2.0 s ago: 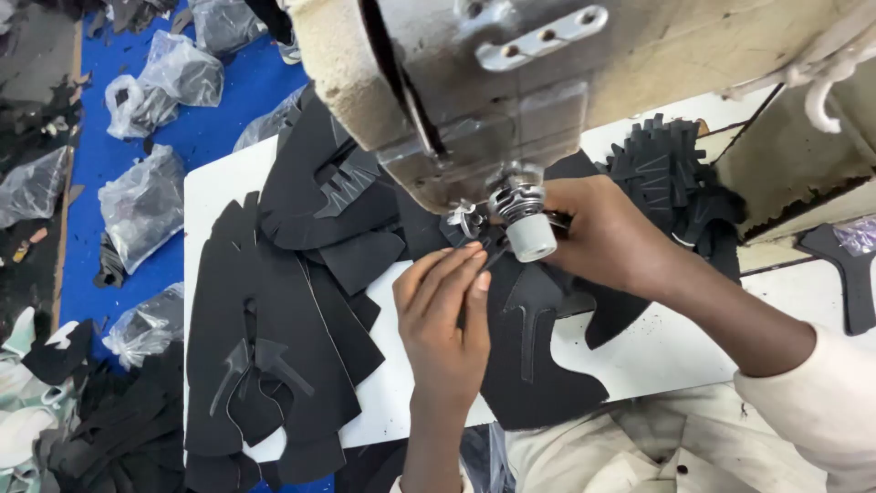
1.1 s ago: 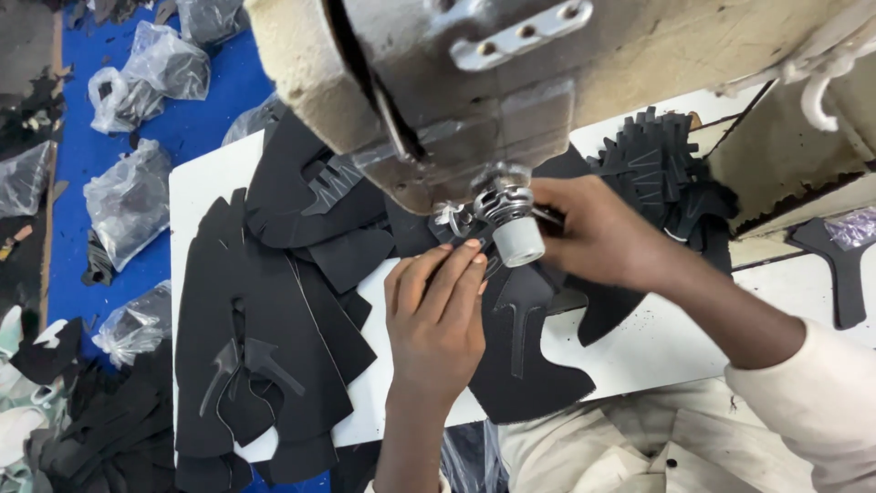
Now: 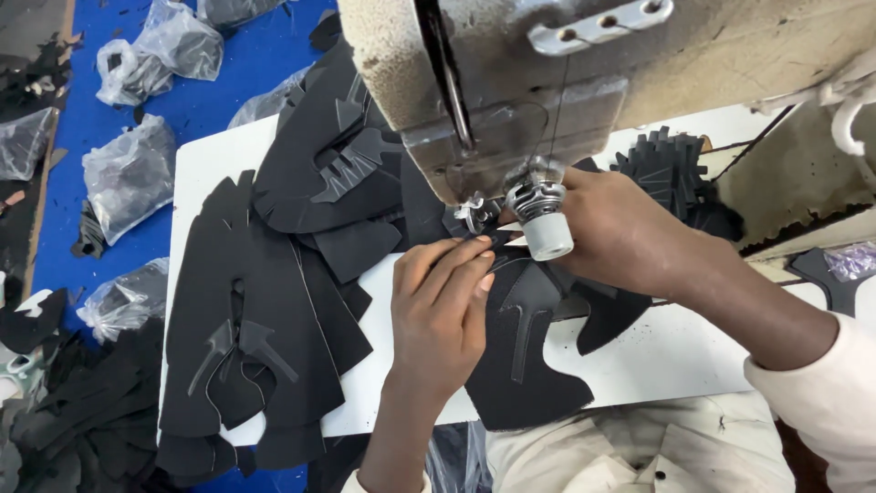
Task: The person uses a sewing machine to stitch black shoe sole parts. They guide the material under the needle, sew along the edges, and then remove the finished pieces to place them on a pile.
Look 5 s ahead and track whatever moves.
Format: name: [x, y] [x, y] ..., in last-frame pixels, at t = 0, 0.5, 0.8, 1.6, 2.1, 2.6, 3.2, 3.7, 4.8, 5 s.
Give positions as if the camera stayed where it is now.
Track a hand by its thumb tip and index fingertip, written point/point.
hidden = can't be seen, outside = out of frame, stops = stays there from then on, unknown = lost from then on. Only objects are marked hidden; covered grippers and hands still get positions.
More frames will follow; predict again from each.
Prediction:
black shoe upper with stitched grey overlays: [512, 271] [507, 267] [502, 266] [504, 260] [509, 261] [509, 252] [500, 254] [513, 259] [513, 231] [516, 228]
metal thread snips: [520, 234] [520, 238] [542, 261] [541, 275] [549, 246] [559, 250] [555, 267] [545, 286] [507, 289] [515, 287]
left hand: [487, 275]/[489, 257] [482, 278]/[488, 256] [482, 282]/[487, 258] [456, 245]/[408, 218] [483, 257]/[444, 234] [486, 251]/[448, 223] [469, 243]/[421, 203] [463, 226]/[461, 157] [453, 194]/[466, 174] [459, 193]/[473, 166]
right hand: [547, 258]/[507, 221] [538, 242]/[503, 216] [556, 259]/[493, 225] [557, 295]/[489, 224] [573, 244]/[490, 209] [583, 245]/[496, 214] [575, 266]/[496, 230] [578, 279]/[492, 242] [544, 292]/[483, 235] [541, 284]/[480, 227]

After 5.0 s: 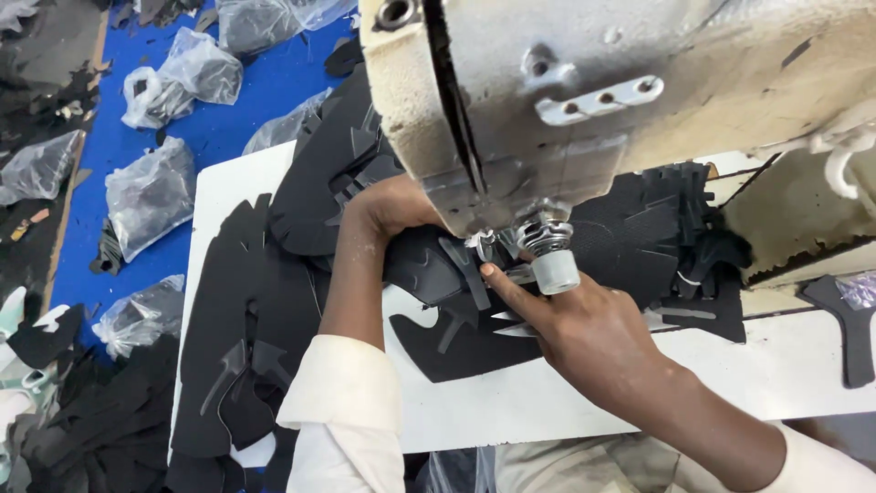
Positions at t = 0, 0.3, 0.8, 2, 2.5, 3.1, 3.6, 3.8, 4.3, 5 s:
black shoe upper with stitched grey overlays: [520, 263] [518, 262] [489, 280] [494, 271] [495, 279] [507, 283] [510, 281] [507, 275] [509, 267] [523, 263]
metal thread snips: [519, 325] [519, 322] [539, 296] [554, 286] [553, 291] [556, 267] [568, 255] [572, 251] [574, 265] [563, 250]
left hand: [464, 226]/[478, 199] [453, 209]/[461, 188] [464, 261]/[432, 207] [470, 259]/[437, 207] [469, 261]/[438, 211] [481, 294]/[480, 269] [492, 281]/[481, 262] [486, 269]/[484, 258] [493, 268]/[488, 256] [500, 266]/[494, 252]
right hand: [544, 322]/[484, 266] [547, 319]/[486, 262] [571, 304]/[509, 254] [577, 293]/[512, 256] [584, 300]/[540, 262] [568, 273]/[536, 240] [533, 262]/[548, 250] [532, 270]/[534, 267] [532, 287]/[527, 242] [519, 266]/[520, 225]

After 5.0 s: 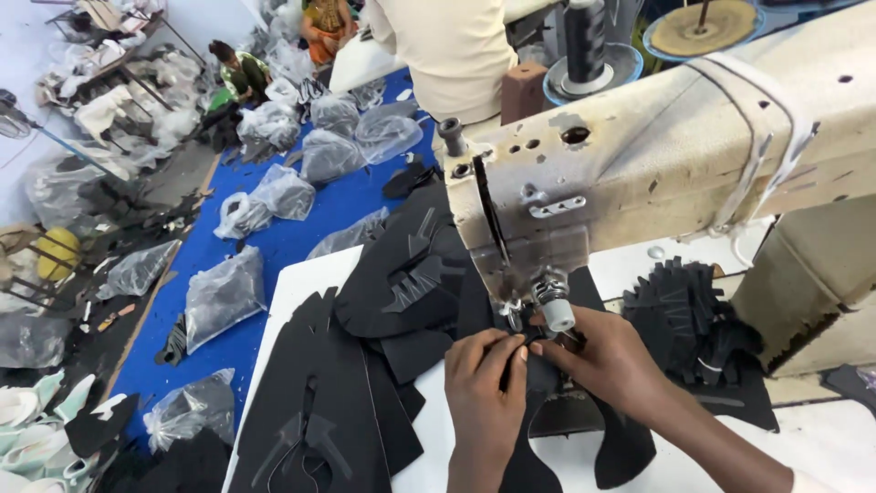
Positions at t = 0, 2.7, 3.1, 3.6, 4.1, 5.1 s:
black shoe upper with stitched grey overlays: [541, 349] [578, 380] [526, 347] [544, 349] [547, 350] [540, 357]
metal thread snips: [572, 340] hidden [590, 384] [590, 388] [610, 368] [584, 380]
left hand: [522, 351]/[517, 339] [551, 356]/[541, 333] [520, 383]/[521, 356] [526, 383]/[525, 350] [529, 377]/[531, 347] [523, 386]/[526, 352]
right hand: [538, 352]/[537, 320] [630, 343]/[581, 315] [608, 380]/[538, 339] [608, 379]/[549, 333] [625, 366]/[570, 329] [608, 384]/[542, 346]

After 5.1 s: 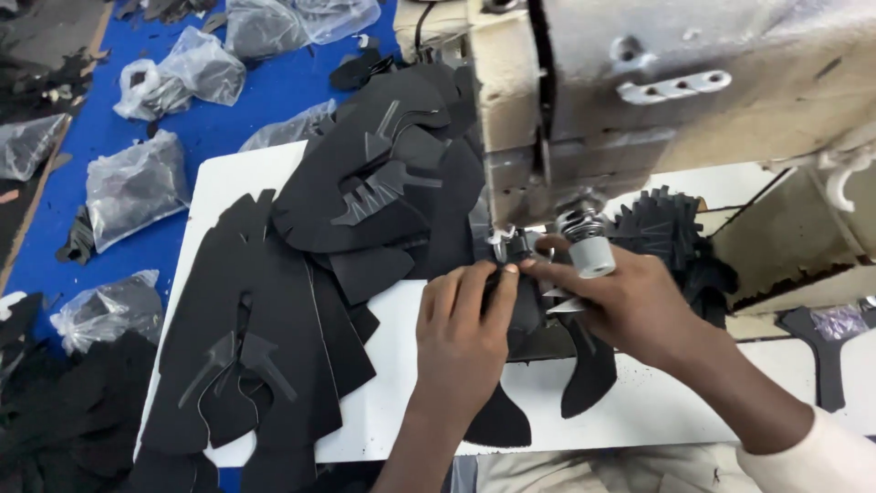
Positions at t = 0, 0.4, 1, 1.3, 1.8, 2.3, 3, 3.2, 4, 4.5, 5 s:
black shoe upper with stitched grey overlays: [523, 274] [520, 271] [515, 288] [525, 293] [531, 290] [526, 279] [508, 278] [504, 279] [514, 293] [536, 281] [534, 278]
metal thread snips: [567, 300] [551, 309] [564, 312] [558, 295] [563, 295] [564, 298] [564, 317] [567, 309] [563, 324] [517, 347] [525, 339]
left hand: [501, 304]/[510, 268] [514, 296]/[489, 270] [500, 294]/[471, 267] [501, 299]/[465, 285] [502, 294]/[459, 277] [500, 292]/[464, 280] [481, 269]/[443, 227] [480, 261]/[441, 216] [482, 263]/[479, 187] [486, 241]/[510, 223] [487, 238]/[505, 222]
right hand: [588, 305]/[528, 263] [561, 310]/[519, 259] [606, 298]/[525, 268] [633, 284]/[623, 277] [585, 282]/[510, 249] [586, 282]/[507, 250] [593, 291]/[516, 263] [599, 295]/[508, 264] [604, 314]/[508, 272] [555, 335]/[499, 281] [557, 331]/[503, 273]

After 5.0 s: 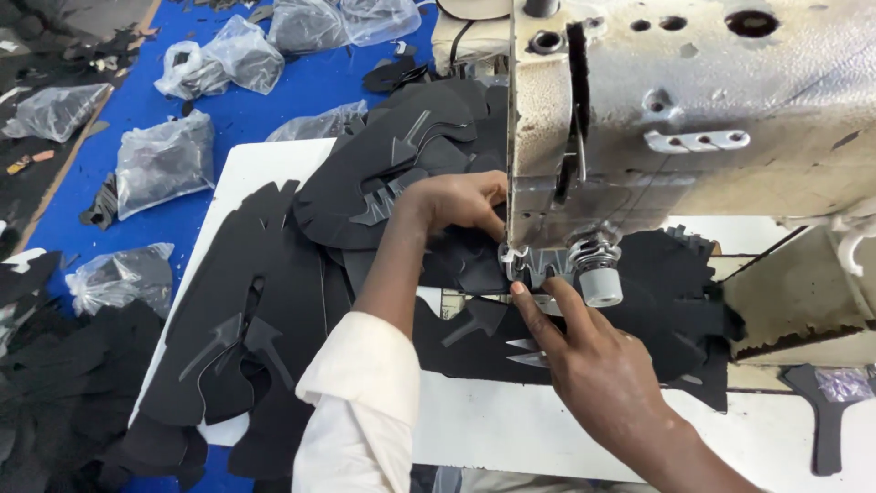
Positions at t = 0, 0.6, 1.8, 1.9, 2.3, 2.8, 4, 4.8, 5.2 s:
black shoe upper with stitched grey overlays: [547, 294] [512, 288] [512, 285] [509, 287] [520, 301] [527, 309] [522, 294] [517, 255] [517, 255]
metal thread snips: [531, 352] [554, 337] [555, 330] [556, 331] [634, 302] [591, 327] [592, 326] [594, 451] [588, 446]
black shoe upper with grey arrows: [249, 308] [249, 308] [249, 308] [249, 308] [249, 308] [249, 308] [249, 308] [249, 308] [267, 303]
left hand: [506, 250]/[526, 238] [490, 267]/[483, 233] [494, 264]/[483, 226] [493, 260]/[481, 220] [490, 273]/[475, 245] [493, 281]/[477, 264] [498, 258]/[471, 233] [355, 331]/[312, 312] [327, 327]/[283, 312]
right hand: [563, 349]/[518, 285] [590, 338]/[536, 279] [591, 335]/[530, 264] [593, 340]/[533, 266] [648, 317]/[627, 239] [580, 332]/[569, 279] [584, 336]/[581, 293] [597, 453]/[584, 421] [595, 447]/[579, 413]

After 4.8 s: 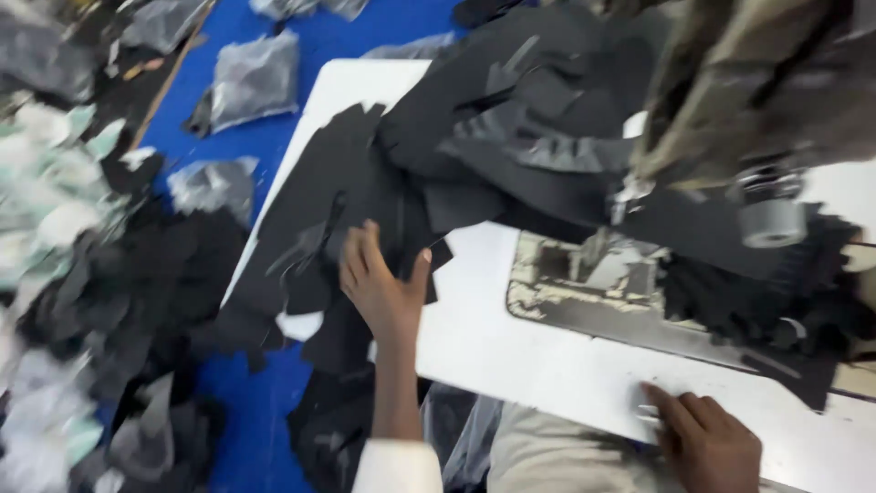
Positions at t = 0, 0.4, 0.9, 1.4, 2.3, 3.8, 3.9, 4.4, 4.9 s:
metal thread snips: [652, 415] [648, 408] [649, 367] [668, 372] hidden hidden [640, 406] [604, 402] [581, 379]
black shoe upper with grey arrows: [335, 226] [343, 214] [546, 351] [552, 358] [553, 352] [558, 385] [560, 389] [570, 378] [557, 377]
left hand: [425, 252]/[386, 227] [396, 247]/[356, 226] [622, 403]/[602, 374] [482, 358]/[435, 314] [470, 358]/[464, 336] [503, 402]/[492, 385] [507, 408]/[495, 389] [515, 404]/[504, 388] [505, 392]/[493, 374]
right hand: [655, 418]/[648, 384] [654, 411]/[644, 374] [635, 373]/[634, 346] [641, 381]/[641, 354] [708, 312]/[726, 279] [571, 448]/[570, 419] [603, 404]/[594, 385] [561, 409]/[562, 360] [545, 390]/[546, 358]

